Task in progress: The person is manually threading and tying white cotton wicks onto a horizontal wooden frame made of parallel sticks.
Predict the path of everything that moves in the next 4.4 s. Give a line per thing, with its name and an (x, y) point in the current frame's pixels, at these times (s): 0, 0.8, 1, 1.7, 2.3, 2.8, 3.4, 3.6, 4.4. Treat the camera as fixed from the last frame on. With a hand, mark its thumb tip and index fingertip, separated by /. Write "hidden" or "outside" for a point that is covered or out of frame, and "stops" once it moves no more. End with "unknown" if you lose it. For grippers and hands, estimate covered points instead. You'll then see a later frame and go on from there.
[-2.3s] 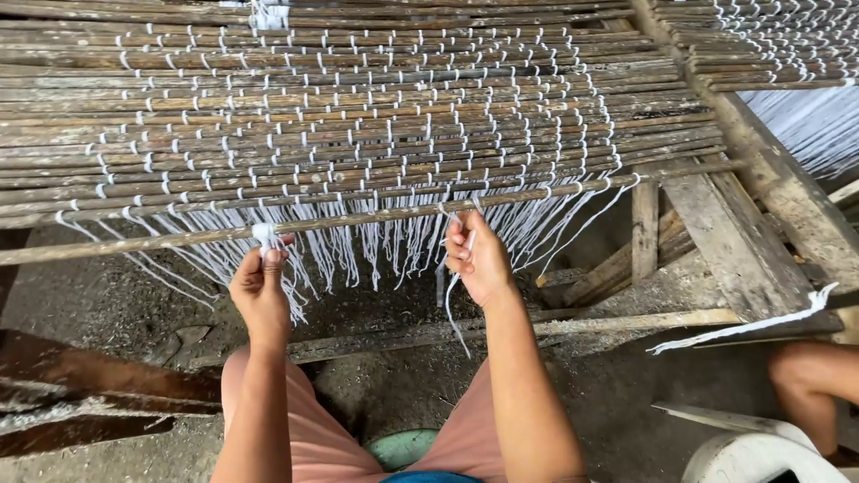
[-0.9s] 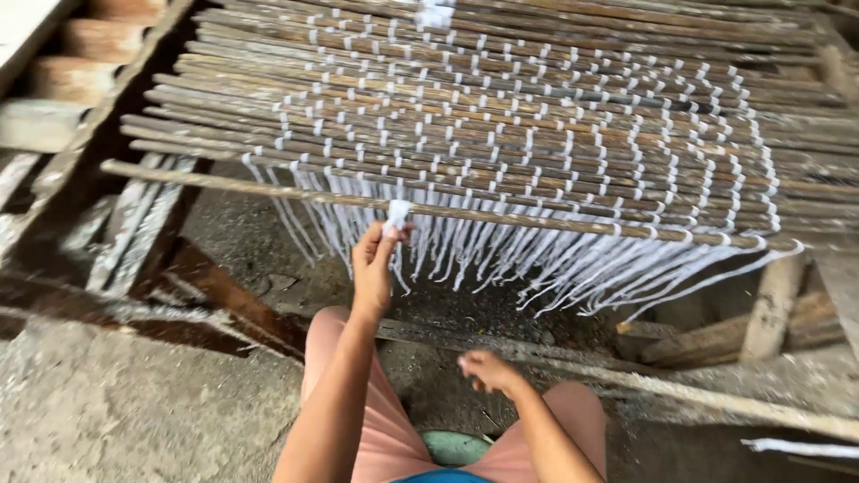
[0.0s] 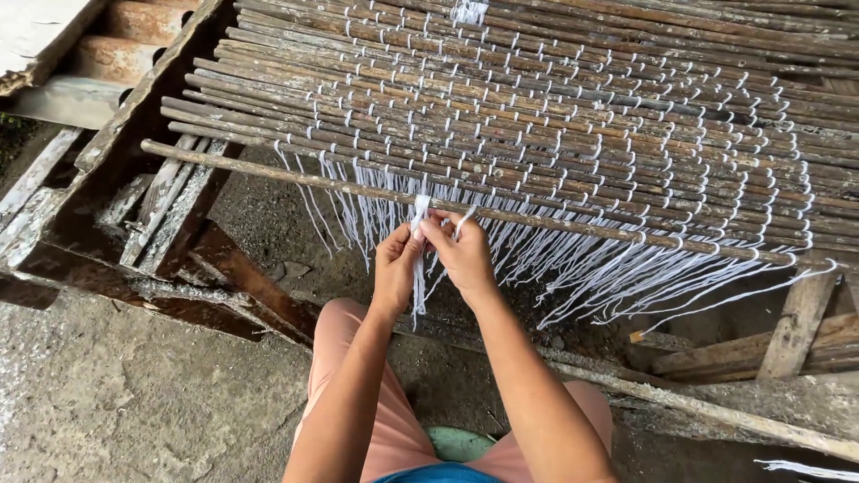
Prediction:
long wooden stick: (472, 211) (485, 216) (483, 217) (482, 212) (481, 213) (484, 213) (489, 212) (493, 212) (484, 216)
bunch of white cotton wicks: (420, 235) (413, 225) (412, 225) (421, 231) (421, 228) (420, 229) (422, 230) (419, 229) (385, 226)
left hand: (423, 222)/(436, 236) (418, 225)/(432, 234) (418, 225)/(431, 235) (411, 221)/(440, 223) (417, 223)/(426, 231) (415, 222)/(424, 230) (419, 238)/(424, 245) (413, 240)/(419, 246) (391, 238)/(396, 236)
right hand: (423, 234)/(428, 220) (579, 231)/(555, 244) (585, 233)/(552, 244) (455, 386)/(461, 394) (441, 217)/(437, 210) (483, 221)/(475, 218) (422, 243)/(425, 239) (428, 241)/(432, 243) (436, 216)/(418, 210)

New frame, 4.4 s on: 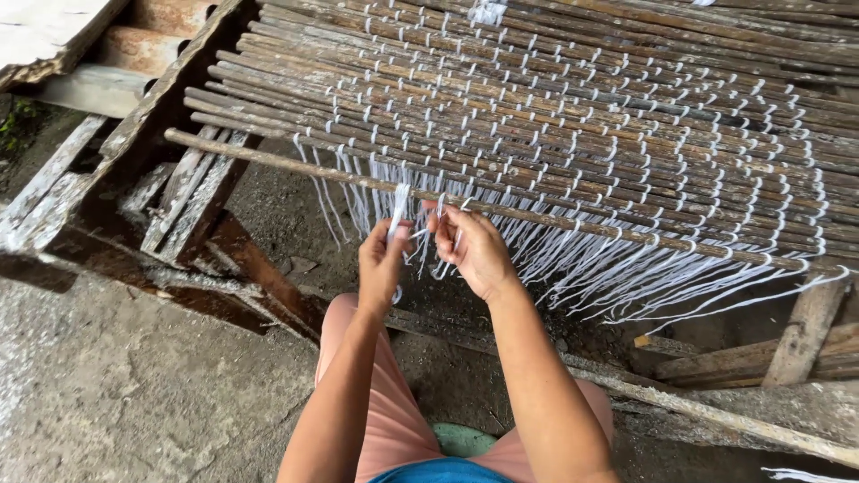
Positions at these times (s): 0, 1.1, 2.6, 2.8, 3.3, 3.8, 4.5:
left hand: (404, 231)/(409, 229) (402, 225)/(417, 233) (391, 217)/(398, 225) (394, 216)/(399, 225) (392, 215)/(395, 226) (384, 218)/(391, 219) (352, 209)/(359, 220)
right hand: (450, 210)/(432, 204) (487, 263)/(462, 283) (408, 225)/(413, 212) (423, 208)/(406, 208) (453, 203)/(423, 218) (423, 385)/(438, 389) (392, 211)/(387, 220)

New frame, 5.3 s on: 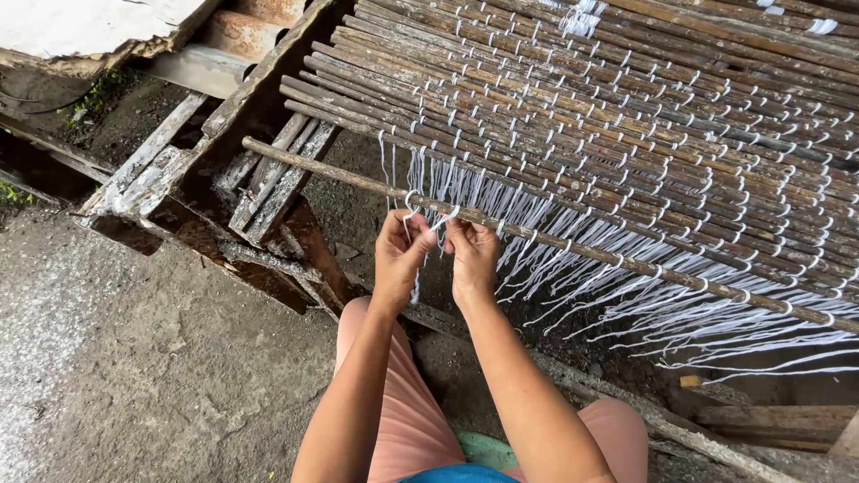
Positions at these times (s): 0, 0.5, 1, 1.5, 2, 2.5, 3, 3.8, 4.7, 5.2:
long wooden stick: (553, 241) (551, 240) (553, 242) (549, 241) (547, 242) (535, 244) (538, 245) (542, 246) (543, 245) (553, 252)
bunch of white cotton wicks: (435, 225) (436, 225) (426, 223) (420, 225) (424, 229) (409, 224) (409, 225) (394, 236) (413, 240) (430, 258)
left hand: (439, 230)/(422, 222) (427, 230)/(434, 231) (418, 228)/(416, 234) (393, 203)/(399, 208) (405, 218)/(411, 222) (378, 207)/(388, 210) (388, 213)/(404, 213) (377, 206)/(393, 229) stops
right hand: (449, 217)/(448, 217) (439, 225)/(439, 220) (432, 220)/(431, 214) (462, 221)/(451, 224) (418, 251)/(410, 257) (435, 236)/(417, 229) (411, 224)/(403, 209) (413, 216)/(394, 223) (453, 206)/(404, 222) (415, 307)/(415, 325)

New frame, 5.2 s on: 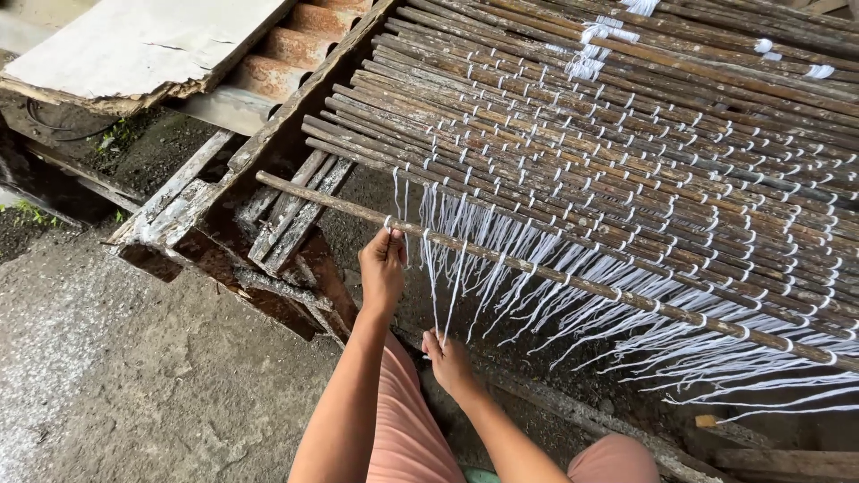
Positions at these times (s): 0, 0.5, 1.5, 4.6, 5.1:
long wooden stick: (561, 278) (562, 276) (564, 276) (602, 250) (602, 250)
bunch of white cotton wicks: (440, 282) (433, 278) (440, 283) (473, 247) (473, 247)
bunch of white cotton wicks: hidden hidden hidden outside (649, 67)
left hand: (396, 232)/(408, 256) (397, 233)/(406, 258) (397, 238)/(402, 253) (414, 307)/(411, 289) outside
right hand: (425, 331)/(424, 349) (416, 336)/(405, 345) (441, 404)/(445, 389) outside unknown

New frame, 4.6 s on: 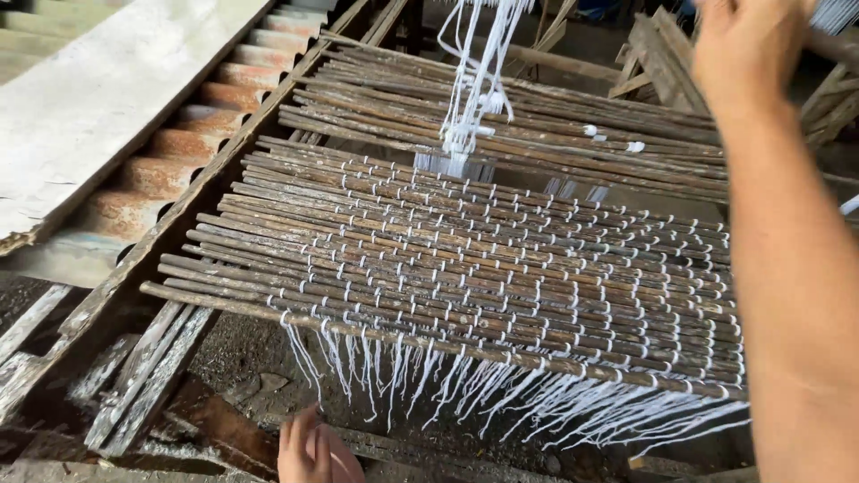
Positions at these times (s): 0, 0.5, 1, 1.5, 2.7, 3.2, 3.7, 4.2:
long wooden stick: hidden hidden (496, 235) (503, 398) (506, 366) (492, 365) (478, 365) (474, 375)
bunch of white cotton wicks: (476, 60) (489, 181) (513, 401) outside (417, 407) (434, 402) (419, 388) (418, 393)
left hand: (324, 425)/(318, 405) (502, 235)/(451, 121) outside (496, 428)/(533, 416) (409, 341)/(431, 358) (445, 371)/(431, 367) (427, 387)/(424, 392) (427, 385)/(428, 397)

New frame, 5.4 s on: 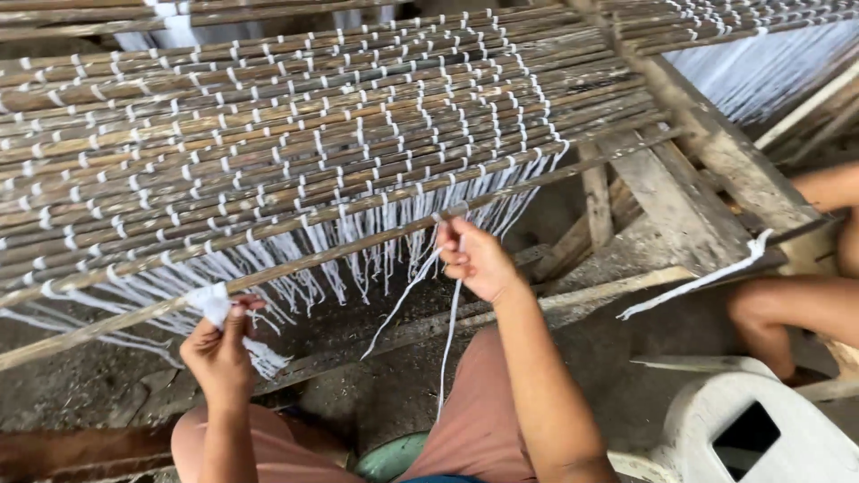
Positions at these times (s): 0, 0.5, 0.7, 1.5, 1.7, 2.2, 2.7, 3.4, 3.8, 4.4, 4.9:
long wooden stick: (315, 259) (338, 252) (337, 253) (298, 258) (300, 260) (301, 262) (304, 260) (302, 261) (300, 265) (307, 260) (312, 265)
bunch of white cotton wicks: (225, 322) (223, 322) (225, 323) (244, 305) (243, 307) (240, 307) (242, 304) (234, 307) (230, 307) (243, 301) (245, 304)
left hand: (242, 307)/(251, 304) (238, 312)/(242, 305) (239, 314)/(243, 307) (240, 302)/(258, 296) (240, 306)/(255, 303) (243, 311)/(253, 307) (244, 306)/(255, 314) (233, 298)/(242, 306) (230, 297)/(241, 305) (275, 297)/(256, 312) (257, 310)/(259, 315)
right hand: (452, 220)/(442, 236) (561, 179)/(544, 195) (563, 178)/(542, 195) (257, 290)/(250, 285) (251, 290)/(252, 291) (257, 281)/(257, 287) (273, 285)/(267, 276) (277, 287)/(270, 289) (307, 275)/(298, 271) (290, 271)/(277, 283) (264, 299)/(256, 292)

